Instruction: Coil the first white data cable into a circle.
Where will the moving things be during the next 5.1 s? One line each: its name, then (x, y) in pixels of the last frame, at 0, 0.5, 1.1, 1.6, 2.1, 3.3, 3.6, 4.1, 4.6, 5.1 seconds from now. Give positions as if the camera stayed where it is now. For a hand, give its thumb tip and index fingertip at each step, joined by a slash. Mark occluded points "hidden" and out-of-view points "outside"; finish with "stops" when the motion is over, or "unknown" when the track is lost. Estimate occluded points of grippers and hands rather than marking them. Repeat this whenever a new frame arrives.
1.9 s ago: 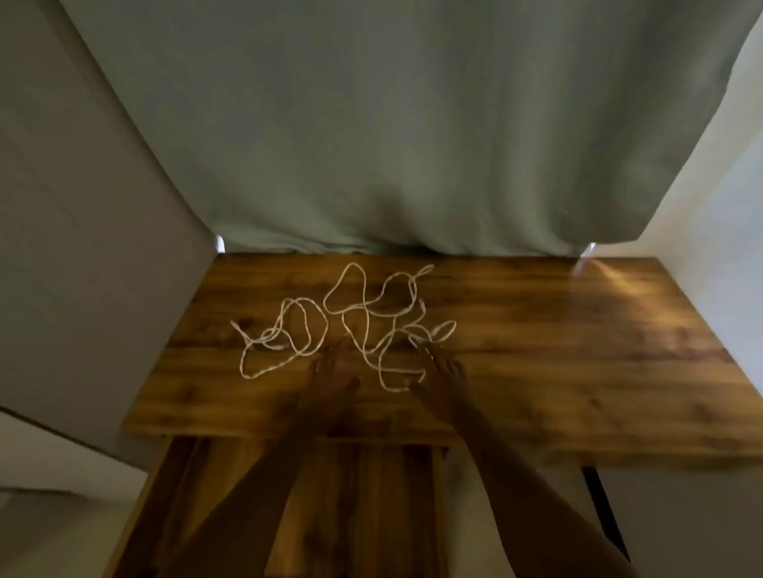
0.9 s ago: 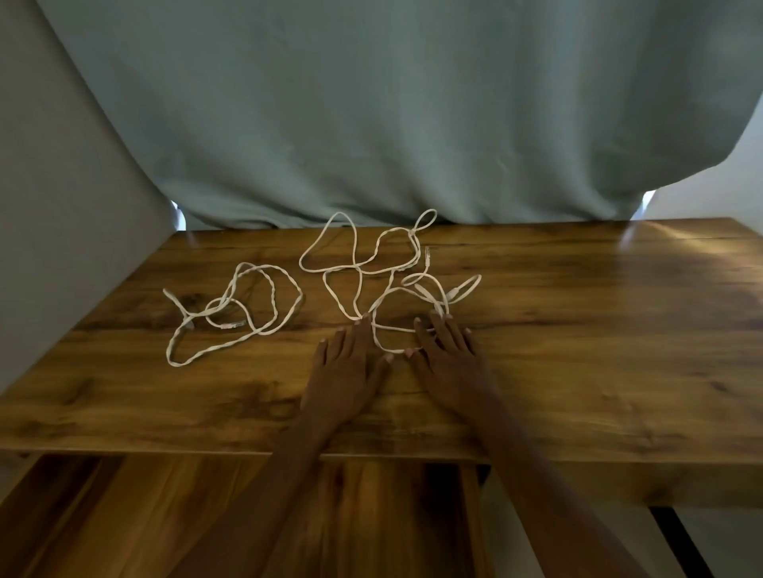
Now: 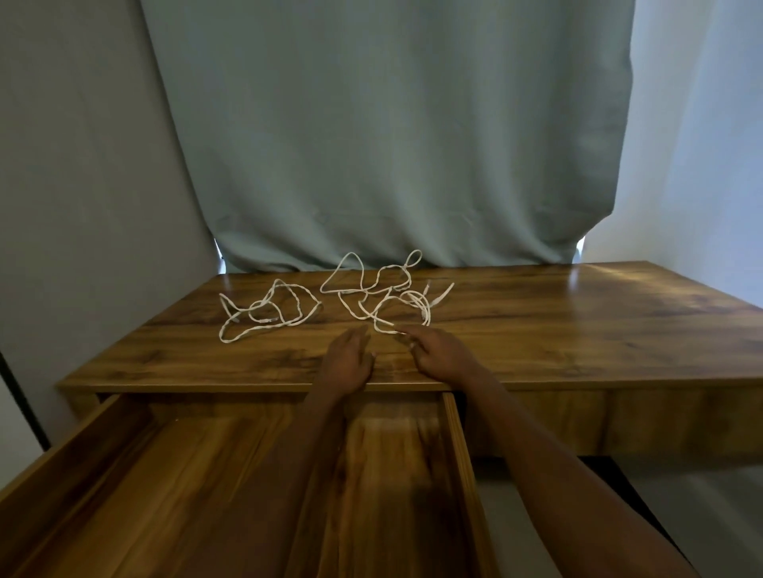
white twisted data cable: (267, 311) (267, 311) (267, 311) (286, 319) (279, 330) (301, 331) (282, 330) (300, 345) (367, 353) (377, 382)
left hand: (375, 352)/(365, 326) (359, 339)/(348, 320) (267, 344)/(244, 328) (275, 355)/(287, 344) (259, 358)/(264, 322) (229, 370)/(224, 369) (252, 357)/(253, 354) (208, 380)/(230, 381) (200, 368)/(208, 400) (210, 375)/(230, 407)
right hand: (414, 345)/(400, 327) (395, 338)/(389, 332) (334, 337)/(338, 312) (312, 341)/(312, 339) (314, 357)/(312, 358) (352, 331)/(349, 328) (284, 350)/(260, 330) (287, 389)/(281, 383) (256, 430)/(252, 423) (260, 418)/(272, 411)

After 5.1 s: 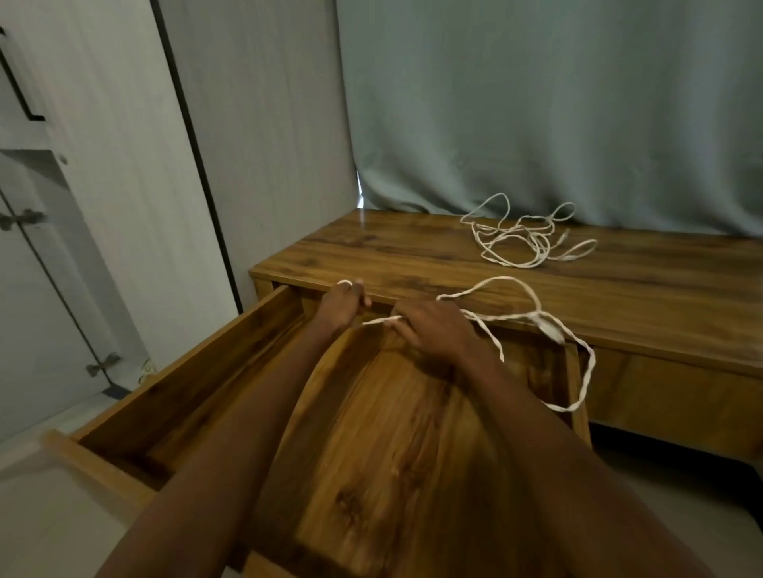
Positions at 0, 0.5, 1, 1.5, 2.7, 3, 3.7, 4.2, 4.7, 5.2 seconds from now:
white twisted data cable: (495, 319) (500, 346) (467, 342) (479, 375) (396, 332) (397, 331) (324, 310) (387, 332) (348, 300) (341, 310)
left hand: (356, 278)/(368, 307) (373, 274)/(362, 297) (319, 282)/(333, 296) (396, 324)/(366, 348) (381, 309)/(378, 356) (397, 299)/(378, 326) (337, 281)/(344, 309) (398, 316)/(389, 331) (337, 261)/(348, 255) (361, 284)/(358, 334)
right hand: (391, 319)/(399, 318) (395, 319)/(396, 318) (376, 346)/(376, 351) (408, 317)/(412, 321) (400, 301)/(392, 302) (416, 306)/(418, 316) (362, 346)/(357, 343) (400, 304)/(409, 314) (377, 359)/(381, 358) (377, 335)/(376, 333)

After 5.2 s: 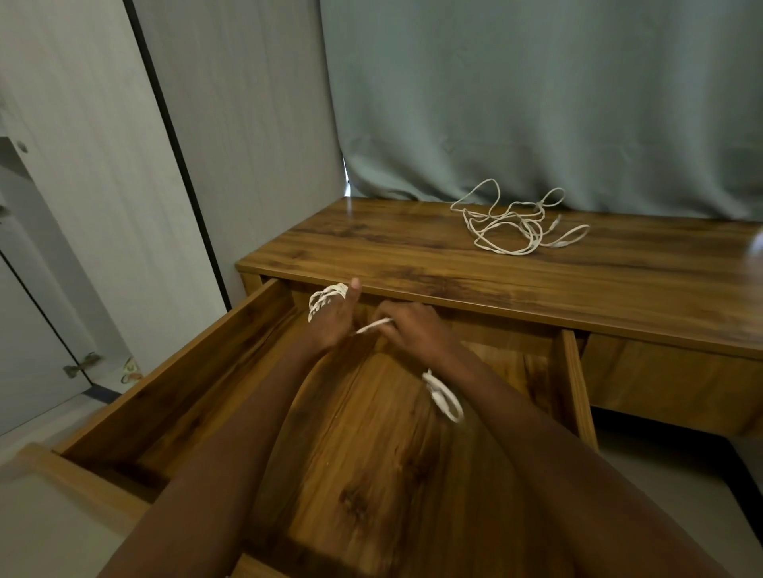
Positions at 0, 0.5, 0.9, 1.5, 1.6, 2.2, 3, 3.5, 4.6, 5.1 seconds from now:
white twisted data cable: (336, 303) (371, 323) (344, 287) (323, 288) (330, 297) (373, 300) (408, 302) (385, 314) (395, 310) (398, 306)
left hand: (357, 276)/(355, 327) (374, 297)/(360, 315) (331, 251)/(342, 260) (350, 281)/(347, 311) (358, 292)/(346, 325) (391, 328)/(388, 319) (415, 322)/(413, 303) (383, 295)/(382, 304) (386, 284)/(401, 300) (388, 284)/(397, 301)
right hand: (375, 327)/(373, 326) (397, 320)/(405, 315) (366, 339)/(363, 319) (369, 320)/(365, 306) (381, 310)/(376, 295) (376, 305)/(392, 285) (416, 294)/(435, 320) (419, 293)/(409, 291) (413, 301)/(401, 295) (410, 290)/(399, 289)

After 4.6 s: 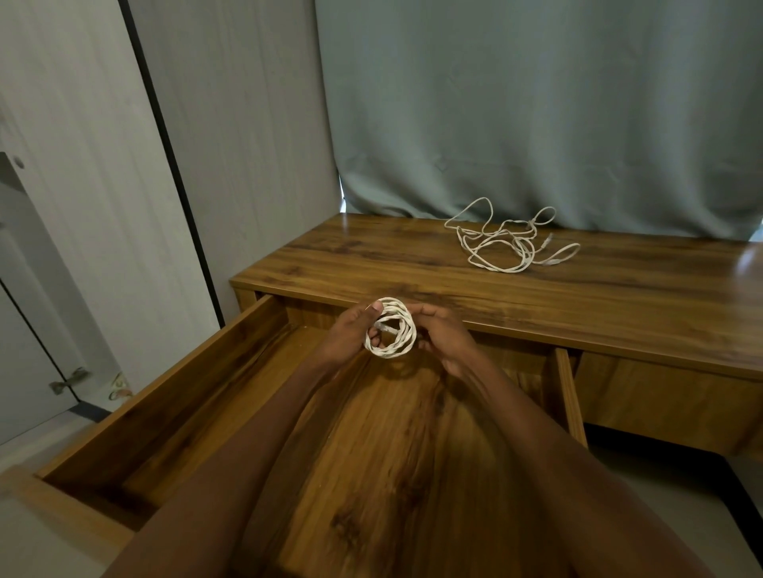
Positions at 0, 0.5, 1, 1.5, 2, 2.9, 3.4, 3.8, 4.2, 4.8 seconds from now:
white twisted data cable: (390, 328) (392, 324) (388, 321) (403, 343) (387, 334) (385, 324) (385, 342) (407, 333) (419, 341) (395, 332)
left hand: (381, 302)/(395, 318) (382, 302)/(391, 320) (377, 300)/(380, 298) (401, 338)/(403, 328) (385, 328)/(383, 312) (380, 314)/(389, 301) (386, 323)/(396, 331) (401, 334)/(401, 314) (409, 334)/(416, 310) (389, 319)/(393, 305)
right hand: (407, 318)/(396, 313) (405, 308)/(393, 306) (389, 313)/(392, 290) (417, 297)/(410, 294) (399, 325)/(392, 305) (381, 330)/(385, 293) (393, 310)/(397, 303) (428, 288)/(423, 299) (427, 309)/(422, 310) (391, 334)/(381, 312)

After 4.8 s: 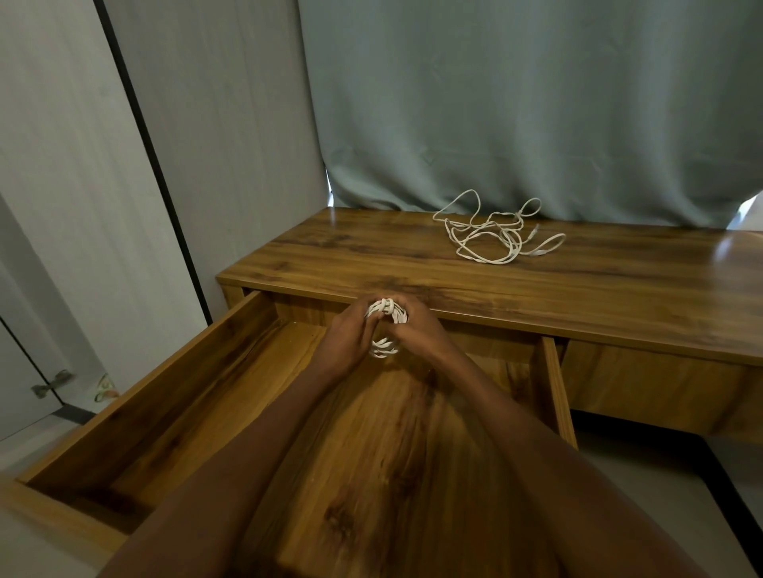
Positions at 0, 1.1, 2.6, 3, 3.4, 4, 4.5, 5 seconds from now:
white twisted data cable: (385, 325) (384, 340) (376, 327) (382, 330) (379, 321) (387, 315) (417, 317) (376, 322)
left hand: (379, 312)/(382, 298) (376, 304)/(385, 329) (370, 304)/(365, 314) (377, 310)/(369, 320) (371, 301)/(381, 306) (378, 296)/(383, 300) (402, 298)/(413, 311) (367, 300)/(370, 314)
right hand: (381, 327)/(371, 306) (380, 307)/(386, 305) (376, 325)/(371, 321) (386, 333)/(378, 327) (379, 329)/(380, 283) (395, 288)/(384, 283) (420, 284)/(407, 289) (380, 304)/(376, 294)

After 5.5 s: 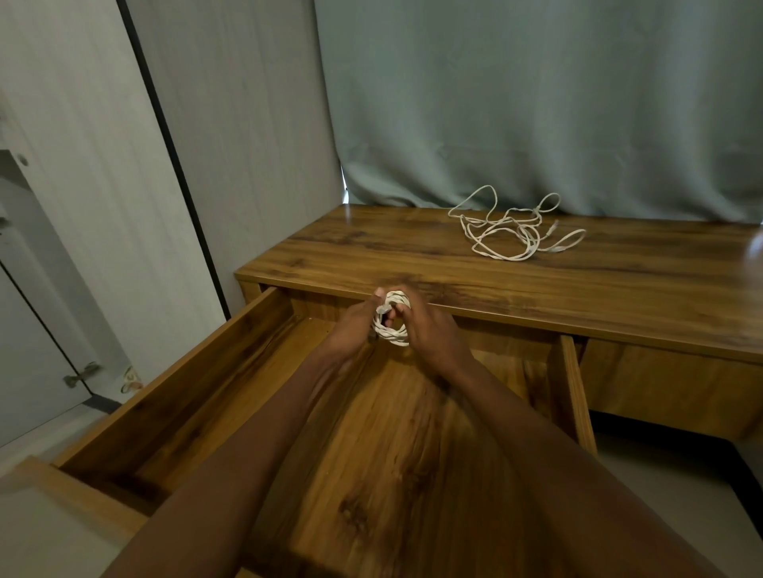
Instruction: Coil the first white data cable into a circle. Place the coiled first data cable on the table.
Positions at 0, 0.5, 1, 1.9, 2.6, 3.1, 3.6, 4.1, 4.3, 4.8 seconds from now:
white twisted data cable: (393, 318) (389, 322) (404, 332) (399, 320) (344, 288) (308, 263) (274, 254) stops
left hand: (382, 290)/(396, 316) (381, 292)/(395, 313) (395, 298)/(403, 329) (389, 318)/(387, 311) (329, 284)/(335, 283) (259, 271)/(264, 267) (271, 278)/(269, 275) (296, 266)/(291, 262) (325, 267)/(318, 264) (407, 287)/(403, 278)
right hand: (401, 307)/(396, 288) (396, 307)/(393, 286) (398, 301)/(395, 309) (400, 318)/(399, 294) (358, 287)/(355, 277) (323, 265)/(323, 260) (291, 251)/(296, 252) (327, 248)/(323, 249) (362, 250)/(357, 256) (503, 268)/(513, 252)

